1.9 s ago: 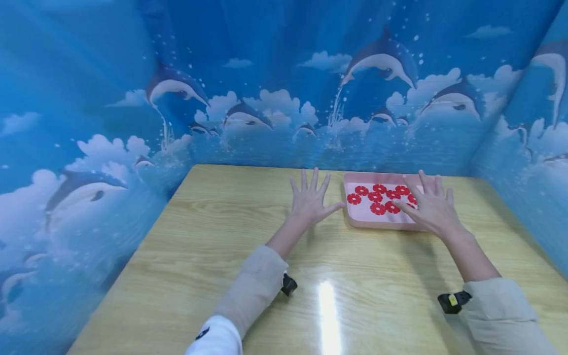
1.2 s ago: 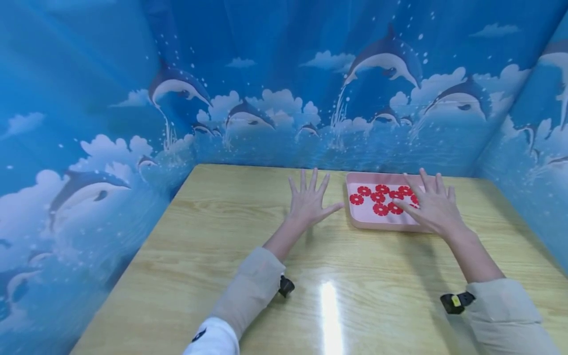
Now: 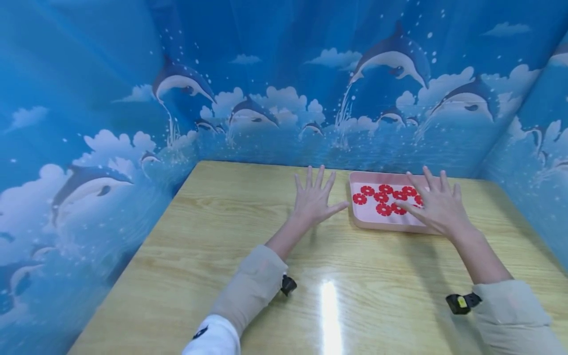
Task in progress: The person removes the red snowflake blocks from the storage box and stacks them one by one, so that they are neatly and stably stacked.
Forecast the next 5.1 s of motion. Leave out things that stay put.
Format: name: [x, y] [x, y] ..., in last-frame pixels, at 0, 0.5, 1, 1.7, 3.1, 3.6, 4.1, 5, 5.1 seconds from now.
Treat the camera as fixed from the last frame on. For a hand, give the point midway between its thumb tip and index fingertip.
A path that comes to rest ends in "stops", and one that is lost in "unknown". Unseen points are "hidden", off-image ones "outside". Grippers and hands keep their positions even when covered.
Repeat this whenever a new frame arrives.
pink plastic tray: [401, 202] [401, 202] [401, 202] [404, 202] [389, 208] [377, 212] [366, 215] [349, 221] [347, 222]
left hand: [341, 188] [358, 192] [368, 199] [364, 206] [347, 215] [335, 219] [323, 222] [304, 228] [302, 229]
right hand: [405, 188] [423, 191] [449, 204] [449, 214] [435, 223] [423, 228] unknown

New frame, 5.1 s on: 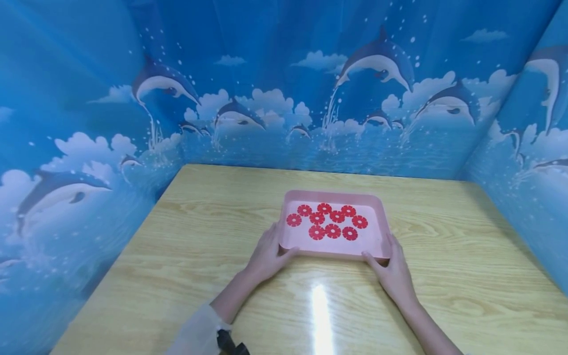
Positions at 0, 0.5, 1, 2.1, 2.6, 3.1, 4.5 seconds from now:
pink plastic tray: [335, 225] [326, 228] [321, 230] stops
red snowflake block: [359, 222] [359, 222] [359, 222] [359, 222] [359, 222] [344, 222] [350, 219]
left hand: [289, 233] [281, 235] [274, 238] [266, 213] stops
right hand: [377, 242] [370, 248] [365, 251] [364, 222] [348, 227] [347, 227] [353, 223]

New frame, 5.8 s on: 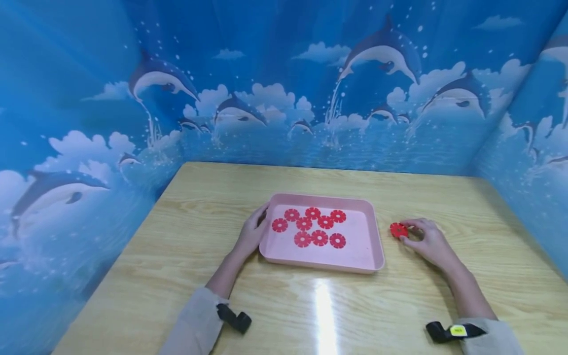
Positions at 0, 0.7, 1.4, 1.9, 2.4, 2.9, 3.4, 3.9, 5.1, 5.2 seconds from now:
right hand: [401, 230] [400, 234] [400, 233] [396, 220] [358, 209] [339, 211] [337, 212] [338, 215] [339, 211] [342, 211]

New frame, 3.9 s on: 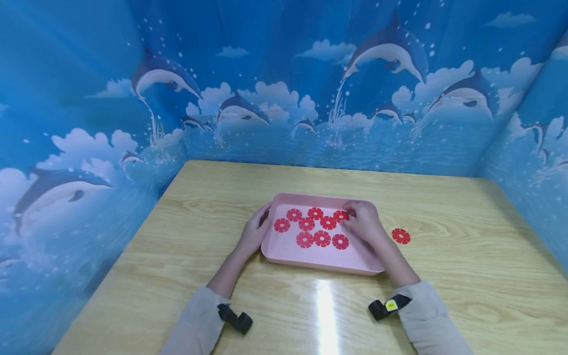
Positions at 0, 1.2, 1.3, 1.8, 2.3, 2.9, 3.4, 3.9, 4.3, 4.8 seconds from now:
red snowflake block: [341, 216] [343, 212] [345, 211] [370, 210] [399, 217] [405, 226] [405, 231] stops
right hand: [341, 215] [342, 212] [346, 212] [374, 211] [403, 219] [410, 227] [410, 232] stops

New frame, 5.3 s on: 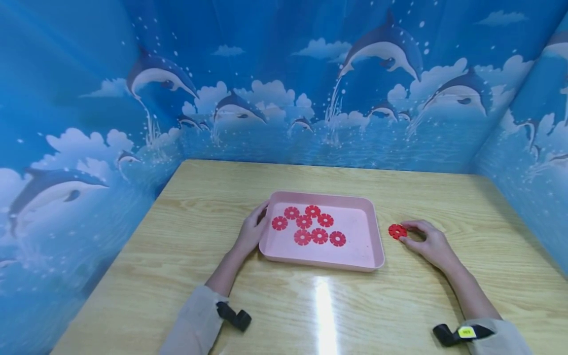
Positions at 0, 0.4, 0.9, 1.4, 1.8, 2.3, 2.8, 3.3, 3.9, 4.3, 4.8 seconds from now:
right hand: [402, 232] [402, 232] [401, 232] [401, 231] [402, 228] [373, 222] [330, 222] [319, 235] stops

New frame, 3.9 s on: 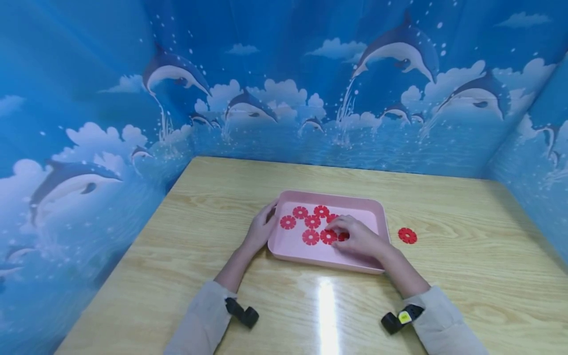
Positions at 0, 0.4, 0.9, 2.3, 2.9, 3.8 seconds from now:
red snowflake block: [328, 237] [328, 237] [328, 236] [376, 223] [408, 226] [410, 232]
right hand: [328, 239] [329, 239] [329, 238] [379, 226] [411, 228] [415, 233]

